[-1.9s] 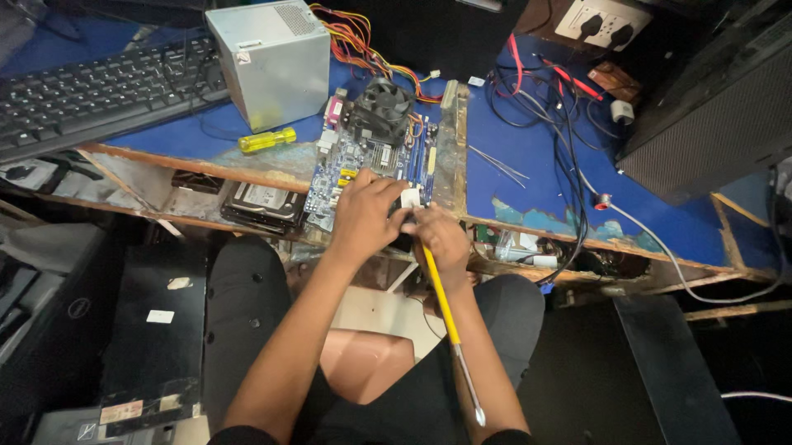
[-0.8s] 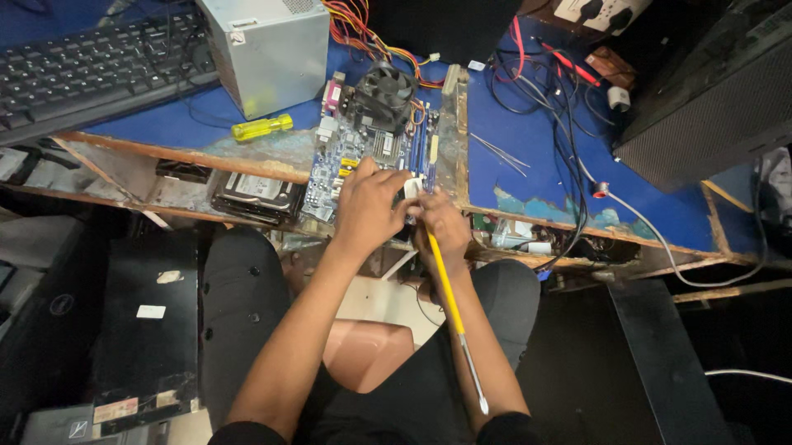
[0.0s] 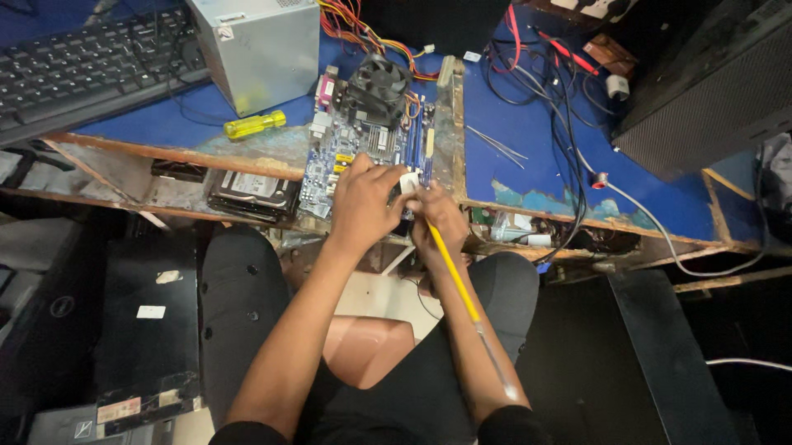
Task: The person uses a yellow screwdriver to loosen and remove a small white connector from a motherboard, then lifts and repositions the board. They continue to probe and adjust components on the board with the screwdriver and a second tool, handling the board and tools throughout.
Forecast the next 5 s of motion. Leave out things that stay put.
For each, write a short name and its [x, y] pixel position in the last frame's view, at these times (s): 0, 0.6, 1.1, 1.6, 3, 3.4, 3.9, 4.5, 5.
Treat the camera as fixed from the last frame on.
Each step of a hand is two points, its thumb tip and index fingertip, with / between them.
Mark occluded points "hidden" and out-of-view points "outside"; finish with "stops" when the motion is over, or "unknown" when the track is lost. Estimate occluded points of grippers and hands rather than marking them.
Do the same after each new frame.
long yellow screwdriver: [459, 287] [487, 278] [477, 286] [473, 295] [463, 299] [474, 294] [531, 183] [518, 141] [511, 133]
right hand: [423, 201]/[419, 200] [421, 208]/[425, 211] [418, 204]/[421, 209] [417, 207]/[422, 217] [417, 207]/[416, 211] [421, 210]/[421, 214] [457, 181]/[468, 181] [442, 166]/[454, 165] [435, 166]/[447, 165]

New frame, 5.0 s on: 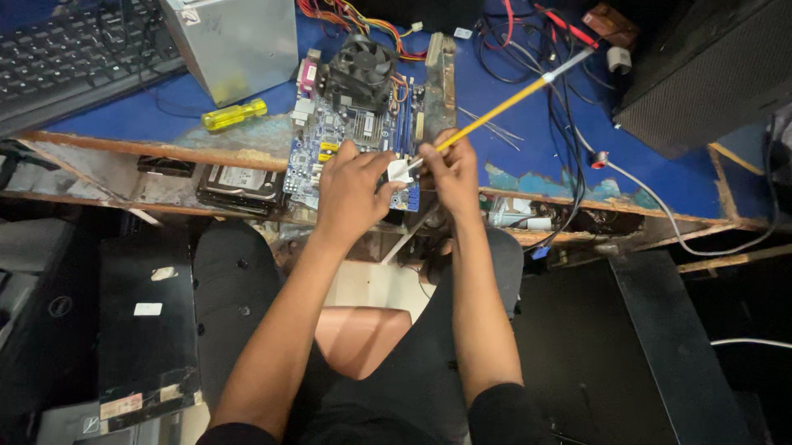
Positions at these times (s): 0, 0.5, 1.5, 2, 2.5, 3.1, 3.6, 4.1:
long yellow screwdriver: [501, 108] [495, 107] [513, 120] [518, 119] [496, 104] [447, 66] [457, 72] [461, 73]
right hand: [423, 147]/[436, 145] [421, 146]/[432, 143] [437, 139]/[450, 142] [439, 146]/[453, 145] [432, 140]/[441, 129] [422, 127]/[422, 109] [423, 121]/[423, 112] [426, 120]/[426, 113]

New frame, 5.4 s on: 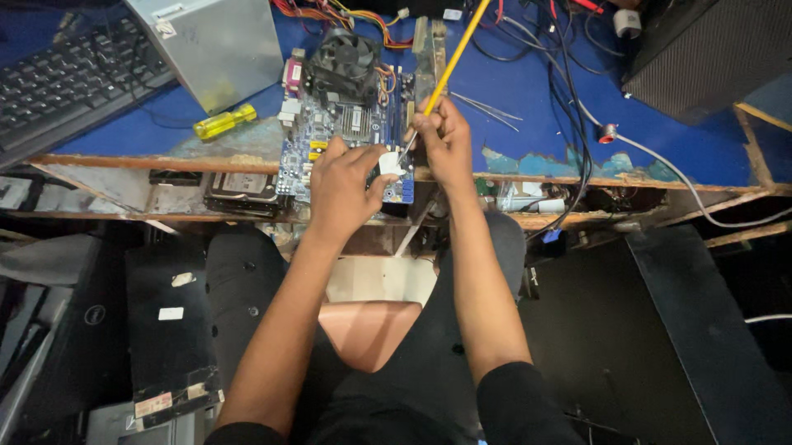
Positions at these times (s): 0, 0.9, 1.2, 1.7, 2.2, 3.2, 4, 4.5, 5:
long yellow screwdriver: [457, 57] [450, 53] [474, 49] [501, 73] [529, 123] [603, 172] [546, 124] [538, 135] [539, 131]
small white square component: [390, 163] [389, 165] [392, 164] [390, 165] [391, 163] [439, 144] [399, 155] stops
left hand: [393, 179]/[384, 149] [393, 180]/[383, 149] [394, 179]/[384, 148] [392, 180]/[382, 150] [394, 181]/[384, 151] [429, 152]/[441, 125] [406, 171]/[392, 143] stops
right hand: [418, 116]/[419, 110] [414, 121]/[414, 113] [422, 114]/[424, 109] [427, 123]/[433, 123] [440, 130]/[450, 133] [543, 135]/[543, 140] [449, 139]/[464, 136] [438, 145]/[447, 143] [457, 144]/[470, 134]

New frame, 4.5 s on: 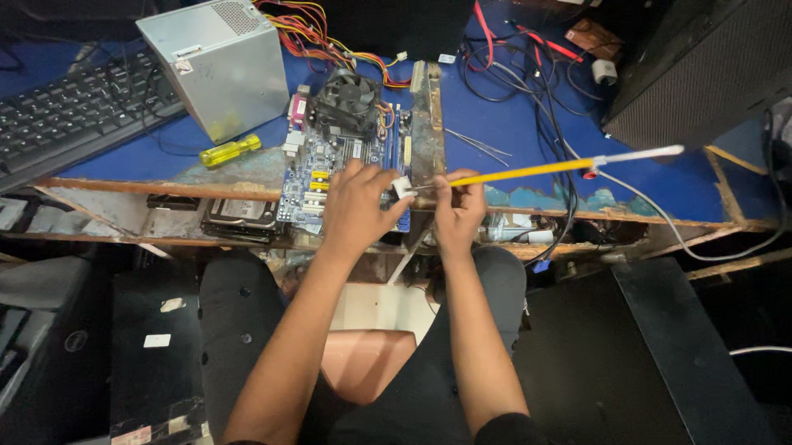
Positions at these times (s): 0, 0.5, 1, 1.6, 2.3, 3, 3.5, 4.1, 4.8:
long yellow screwdriver: [532, 171] [533, 168] [547, 184] [503, 210] [503, 217] [503, 214] [486, 210] [507, 204] [493, 204]
right hand: [440, 177]/[448, 176] [458, 177]/[470, 168] [445, 189]/[456, 185] [424, 187]/[428, 187] [423, 187]/[424, 190] [421, 187]/[425, 189] [410, 196]/[411, 197] [426, 184]/[431, 182] [426, 187]/[426, 181]

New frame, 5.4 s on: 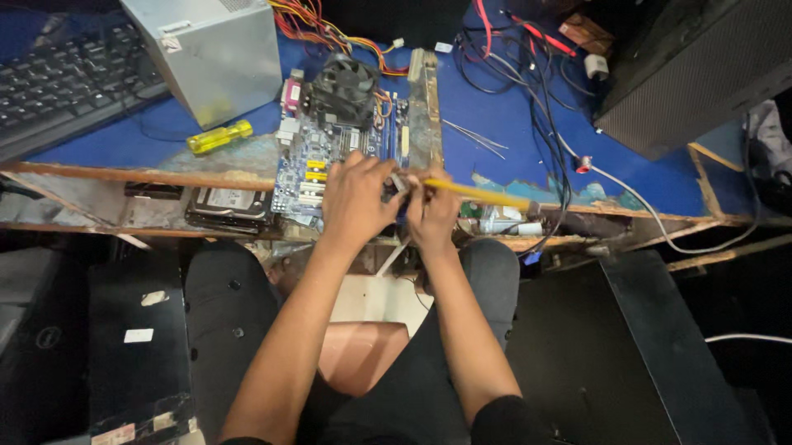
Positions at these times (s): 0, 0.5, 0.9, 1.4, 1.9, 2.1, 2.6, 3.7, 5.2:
long yellow screwdriver: [493, 197] [483, 206] [488, 180] [491, 184] [493, 186] [489, 189] [493, 189] [502, 237] [574, 199]
small white square component: [397, 183] [397, 182] [400, 182] [401, 181] [401, 181] [400, 181] [401, 181] [400, 180] [436, 192]
left hand: [399, 198]/[393, 163] [404, 195]/[397, 163] [404, 197]/[395, 165] [402, 197]/[397, 164] [403, 198]/[396, 168] [402, 199]/[397, 168] [404, 196]/[397, 165] [403, 195]/[398, 164] [438, 174]/[435, 161]
right hand: [417, 177]/[418, 175] [415, 176]/[414, 174] [421, 178]/[421, 175] [422, 177]/[424, 173] [422, 176]/[426, 174] [421, 181]/[423, 180] [425, 183]/[430, 179] [426, 187]/[422, 182] [491, 165]/[498, 164]

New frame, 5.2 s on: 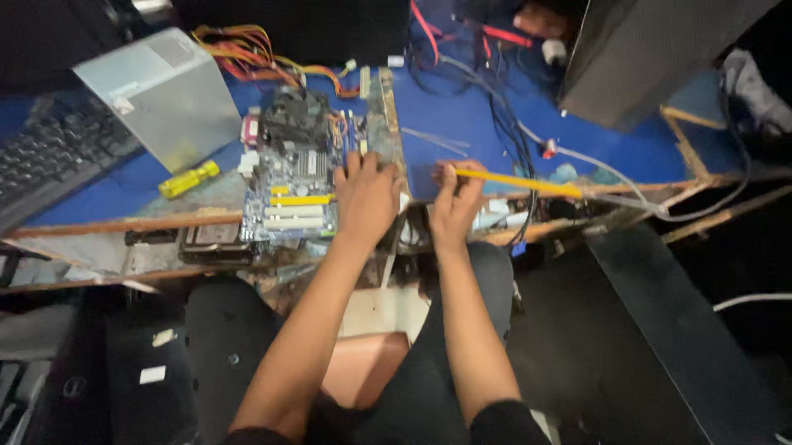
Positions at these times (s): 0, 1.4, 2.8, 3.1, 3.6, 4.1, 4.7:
long yellow screwdriver: [535, 185] [384, 118] [412, 146] stops
small white square component: [403, 201] [311, 192] [334, 217] [332, 219] [334, 221] [335, 225] [333, 216]
left hand: [401, 184]/[396, 172] [303, 175]/[293, 175] [323, 225]/[317, 219] [303, 234]/[305, 206] [336, 247]/[330, 212] [331, 245]/[334, 216] [335, 246]/[334, 222]
right hand: [450, 167]/[457, 164] [427, 172]/[430, 159] [351, 212]/[345, 206] [350, 211]/[344, 204] [367, 191]/[357, 182] [364, 198]/[356, 188] [360, 203]/[354, 192]

